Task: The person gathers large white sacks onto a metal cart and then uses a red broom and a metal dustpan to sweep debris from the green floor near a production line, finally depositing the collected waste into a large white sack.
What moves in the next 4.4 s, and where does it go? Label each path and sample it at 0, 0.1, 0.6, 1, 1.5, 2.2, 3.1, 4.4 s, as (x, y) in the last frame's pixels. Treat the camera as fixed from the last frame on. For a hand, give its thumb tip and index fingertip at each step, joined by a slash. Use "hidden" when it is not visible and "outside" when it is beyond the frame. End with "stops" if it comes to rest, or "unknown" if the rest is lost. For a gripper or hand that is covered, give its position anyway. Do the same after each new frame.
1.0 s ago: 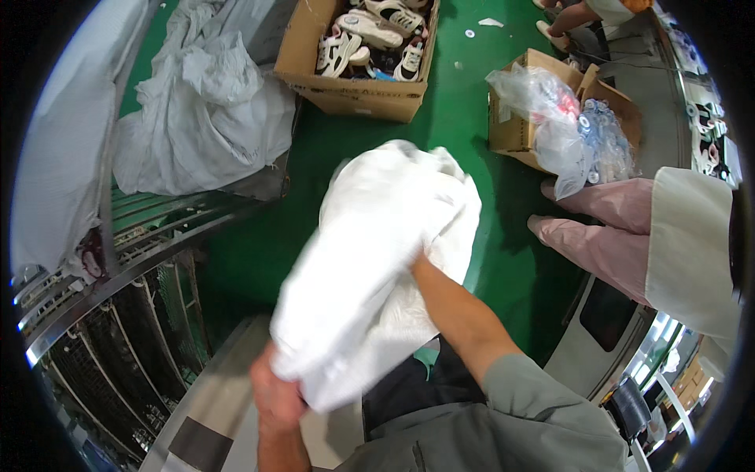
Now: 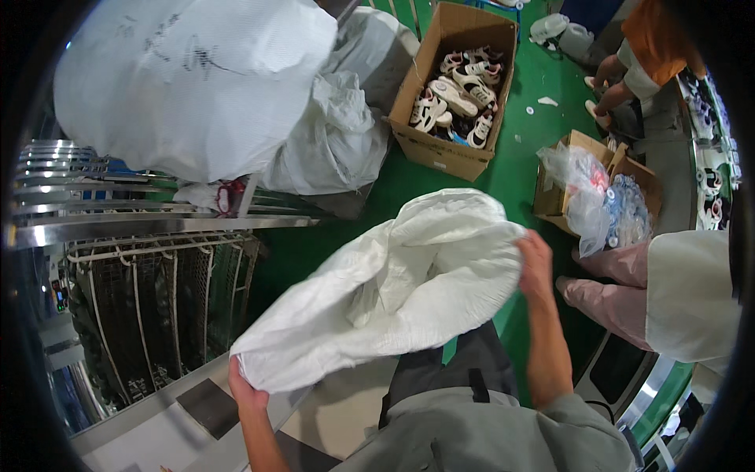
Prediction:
large white woven sack: (387, 287) (390, 286) (381, 242) (407, 230) (476, 245) stops
metal dustpan with red handle: hidden hidden hidden hidden (472, 389) (472, 389) (475, 393) (522, 367)
left hand: (237, 356)/(252, 345) (230, 334)/(244, 320) (231, 278)/(248, 264) (307, 261)/(307, 263) (446, 235)/(432, 248) (460, 254)/(451, 246) (535, 305)/(531, 297) (379, 315)/(372, 306)
right hand: (514, 243)/(508, 237) (554, 248)/(546, 240) (504, 210)/(506, 195) (529, 332)/(534, 326) (467, 364)/(458, 362) (422, 384)/(419, 382) (478, 441)/(464, 444) (534, 438)/(535, 435)

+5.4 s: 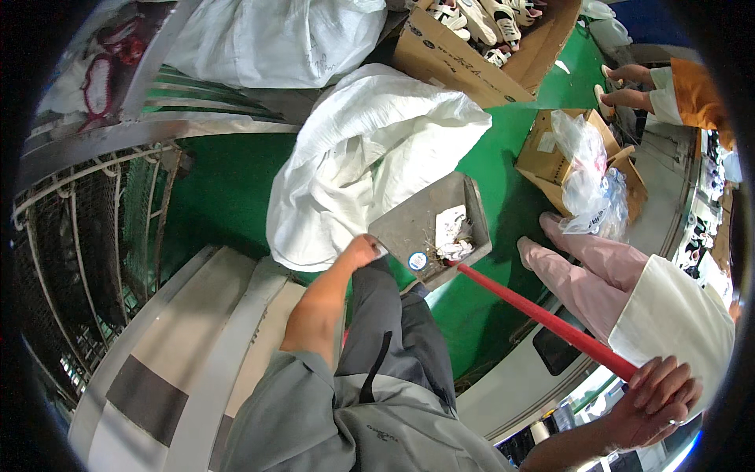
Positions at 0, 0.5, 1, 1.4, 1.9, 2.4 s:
large white woven sack: (360, 159) (342, 170) (360, 182) (368, 188) (373, 190) (403, 173)
metal dustpan with red handle: (434, 230) (391, 224) (429, 230) (445, 243) (433, 242) (535, 240)
left hand: (375, 251)/(379, 243) (406, 282)/(422, 274) (422, 290)/(431, 288) (418, 292)/(426, 292) (400, 285)/(402, 284) (277, 199)/(271, 195)
right hand: (686, 399)/(663, 406) outside/(651, 317) (334, 45)/(378, 47) (356, 34)/(395, 37) (564, 119)/(566, 137) (658, 448)/(646, 451)

